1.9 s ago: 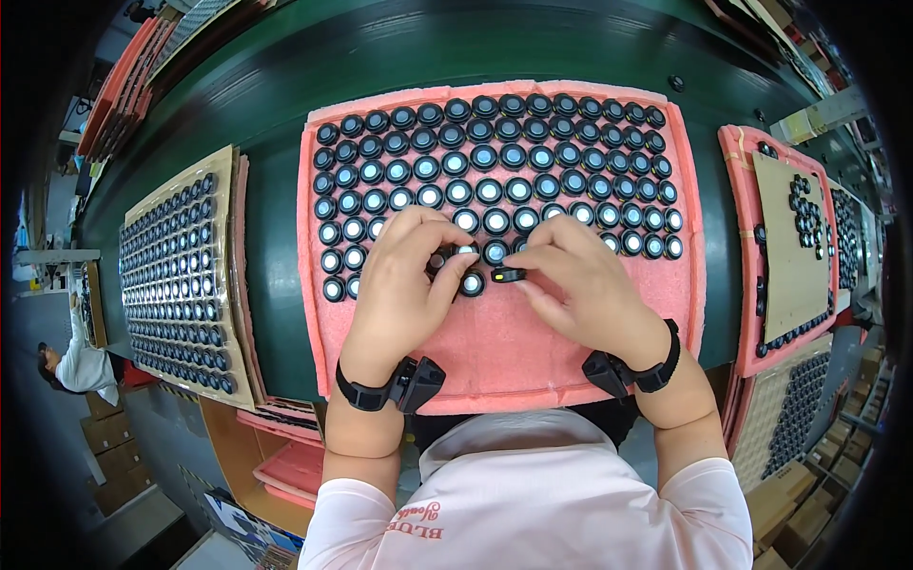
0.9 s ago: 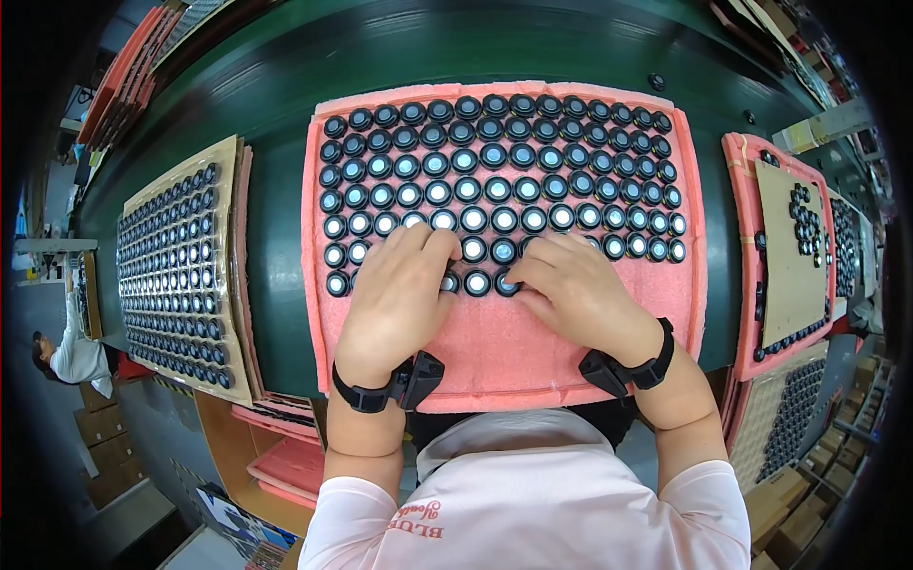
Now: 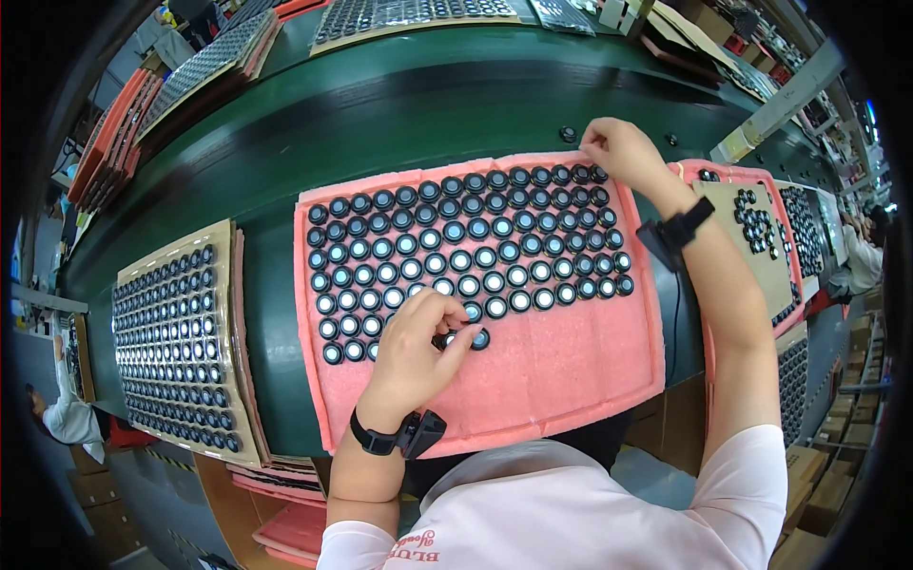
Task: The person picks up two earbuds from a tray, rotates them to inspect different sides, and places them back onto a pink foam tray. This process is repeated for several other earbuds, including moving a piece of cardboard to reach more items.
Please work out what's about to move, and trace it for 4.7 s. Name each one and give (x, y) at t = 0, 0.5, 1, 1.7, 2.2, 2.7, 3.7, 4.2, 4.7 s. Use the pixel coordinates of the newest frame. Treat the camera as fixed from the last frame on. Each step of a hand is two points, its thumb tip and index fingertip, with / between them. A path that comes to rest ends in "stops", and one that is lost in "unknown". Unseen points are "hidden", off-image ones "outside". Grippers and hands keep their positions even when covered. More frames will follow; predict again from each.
round black earbud: (568, 134) (555, 129) (432, 296) (460, 294) (438, 297) (439, 295) (475, 314) (481, 325) (481, 323)
round black earbud: (671, 140) (671, 140) (671, 140) (611, 135) (623, 170) (645, 263) (513, 308) (518, 318) (514, 317)
left hand: (471, 331)/(459, 320) (463, 311)/(451, 303) (443, 293)/(442, 274) (444, 302)/(442, 282) (425, 298)/(419, 281) (421, 293)/(416, 276) (474, 340)/(467, 309) (478, 346)/(456, 309) (481, 351)/(471, 326)
right hand: (586, 148)/(587, 143) (557, 138)/(557, 123) (460, 295)/(452, 272) (596, 145)/(597, 137) (610, 129)/(607, 124) (531, 261)/(520, 239) (515, 334)/(509, 305) (517, 340)/(523, 303) (514, 343)/(524, 313)

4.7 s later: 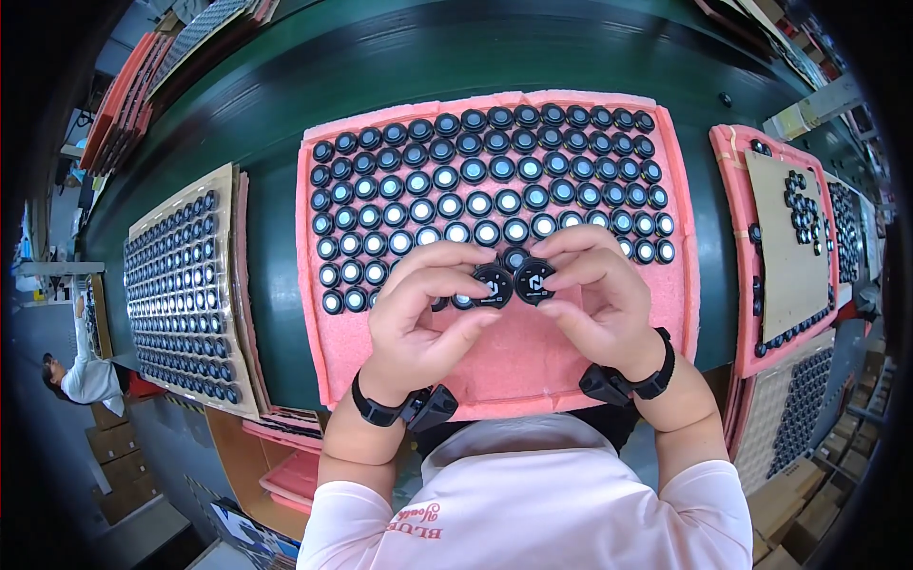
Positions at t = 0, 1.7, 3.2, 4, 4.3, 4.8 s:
round black earbud: (492, 285) (491, 286) (529, 295) stops
round black earbud: (535, 281) (537, 282) (561, 288) (550, 285) stops
round black earbud: (725, 98) (725, 98) (725, 98) (725, 98) (725, 98) (619, 62)
left hand: (494, 315)/(482, 285) (493, 311)/(481, 269) (514, 302)/(524, 285) (512, 304)/(520, 276) (513, 307)/(516, 275) (513, 293)/(510, 271)
right hand: (533, 309)/(548, 275) (539, 307)/(539, 265) (573, 298)/(572, 283) (578, 283)/(578, 269) (629, 139)/(632, 125) (615, 78)/(610, 67)

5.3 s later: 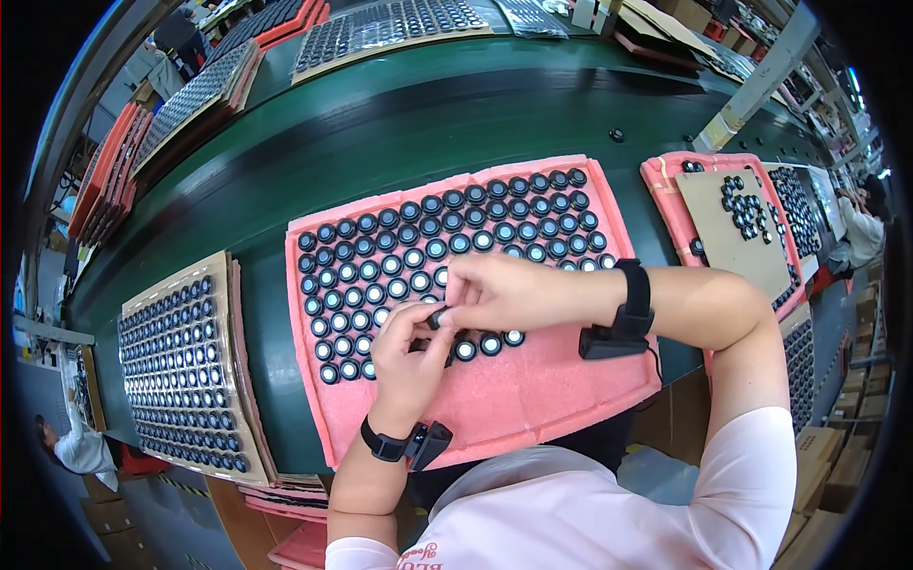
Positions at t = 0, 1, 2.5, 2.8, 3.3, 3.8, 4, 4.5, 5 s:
round black earbud: (441, 316) (434, 328) (455, 334) stops
round black earbud: (616, 135) (521, 219) (490, 328) (489, 327) (493, 334) (492, 333) (492, 327) (495, 332) (498, 332)
left hand: (453, 325)/(439, 307) (457, 332)/(449, 310) (464, 358)/(452, 325) (470, 360)/(455, 329) (457, 356)/(462, 329) (473, 359)/(463, 330) (475, 358)/(455, 317) (470, 360)/(450, 317) (472, 359)/(449, 322)
right hand: (451, 316)/(460, 299) (534, 220)/(535, 208) (505, 350)/(507, 308) (504, 351)/(502, 327) (503, 350)/(490, 325) (500, 353)/(491, 325) (498, 352)/(494, 312) (502, 354)/(505, 307) (502, 356)/(505, 310)

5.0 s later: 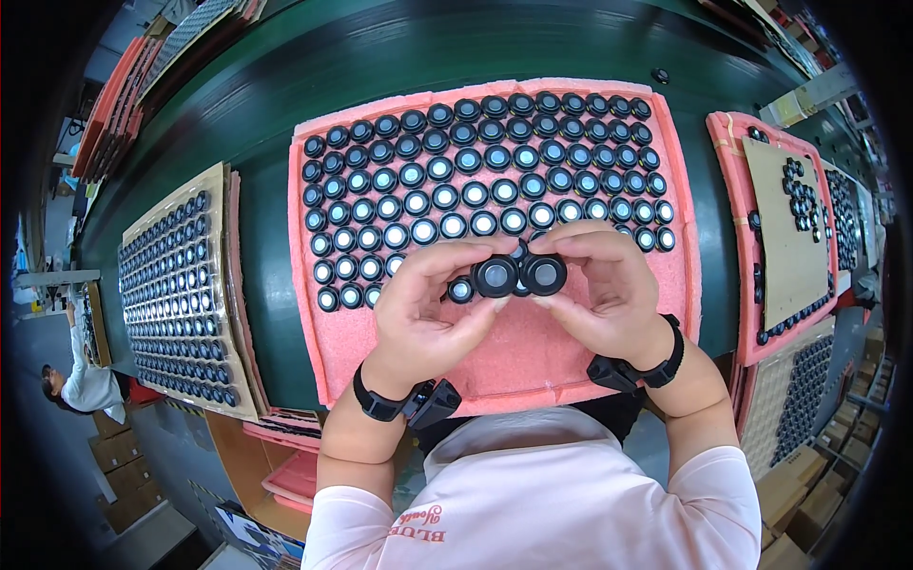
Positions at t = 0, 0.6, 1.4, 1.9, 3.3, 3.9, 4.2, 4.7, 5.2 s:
round black earbud: (495, 275) (511, 269) (548, 306) (607, 279) stops
round black earbud: (544, 274) (586, 274) (577, 274) stops
round black earbud: (660, 76) (660, 76) (660, 76) (660, 76) (527, 56) (536, 149) (536, 291) (551, 278) (551, 287)
left hand: (501, 300)/(480, 249) (505, 282)/(506, 251) (529, 320)/(537, 282) (529, 339)/(527, 316) (518, 304)/(519, 296) (508, 294)/(503, 259) (508, 305)/(506, 274) stops
right hand: (538, 301)/(554, 245) (595, 282)/(597, 262) (564, 328)/(559, 300) (623, 295)/(624, 284) (530, 79)/(530, 57) (515, 304)/(512, 258) (532, 314)/(533, 264) (525, 326)/(525, 263) (529, 325)/(530, 272)

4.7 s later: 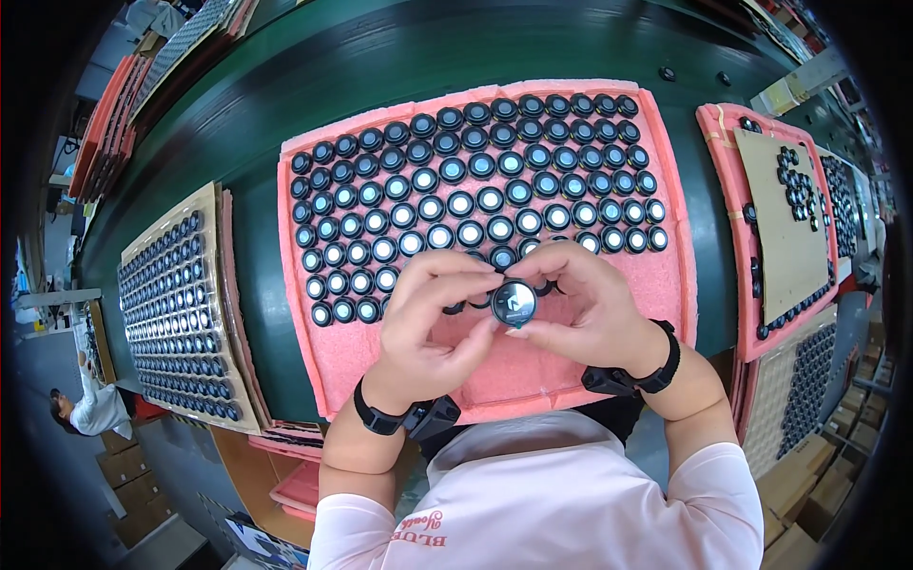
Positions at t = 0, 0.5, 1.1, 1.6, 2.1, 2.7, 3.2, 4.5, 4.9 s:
round black earbud: (514, 302) (513, 310) (506, 313) (508, 304) (511, 306) (513, 304) (604, 264) (619, 272) (619, 272)
round black earbud: (668, 74) (668, 74) (668, 74) (668, 74) (668, 74) (668, 74) (668, 74) (668, 74) (520, 58)
round black earbud: (723, 78) (723, 78) (723, 78) (723, 78) (723, 78) (723, 78) (723, 78) (650, 53) (618, 49)
right hand: (513, 335)/(511, 273) (518, 334)/(515, 282) (526, 323)/(525, 298) (524, 324)/(520, 293) (524, 328)/(522, 294) (522, 329)/(522, 293) (617, 278)/(614, 256) (638, 72)/(632, 59) (611, 65)/(602, 49)

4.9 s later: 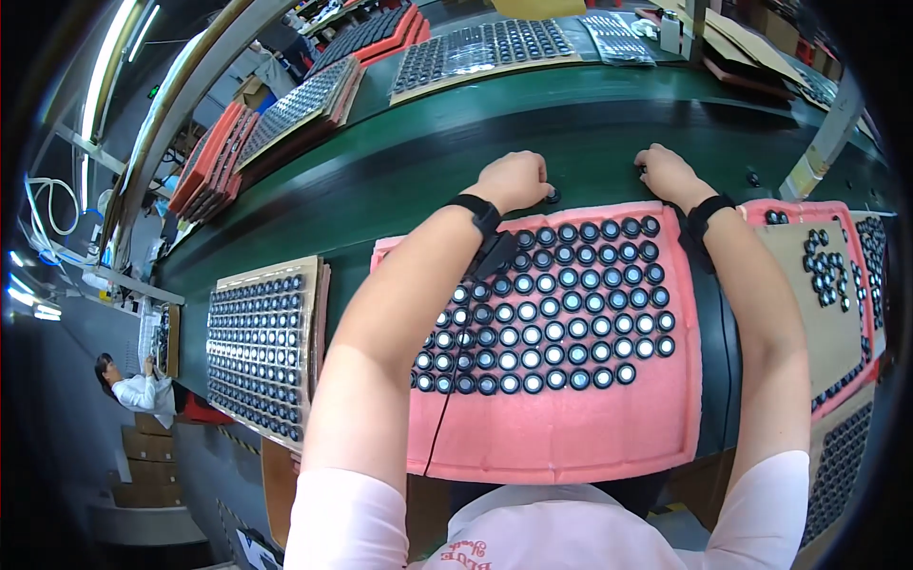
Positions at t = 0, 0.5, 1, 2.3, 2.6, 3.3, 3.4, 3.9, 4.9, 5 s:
round black earbud: (552, 194) (535, 198) (528, 248) (494, 499) (505, 491) stops
round black earbud: (641, 170) (672, 186) (675, 452) (504, 529) (515, 523) (523, 524) (526, 523) (520, 522) stops
left hand: (544, 190)/(539, 184) (531, 201)/(525, 189) (536, 233)/(539, 217) (503, 490)/(498, 463) (508, 490)/(505, 468) (515, 483)/(517, 469) (515, 484)/(517, 471) (517, 493)/(516, 472) (516, 490)/(509, 460) (517, 490)/(511, 459)
right hand: (647, 178)/(640, 162) (663, 190)/(664, 177) (672, 391)/(676, 364) (542, 493)/(545, 472) (553, 490)/(553, 472) (546, 488)/(546, 473) (546, 492)/(545, 476) (541, 497)/(543, 478) (550, 489)/(557, 467) (549, 489)/(556, 467)

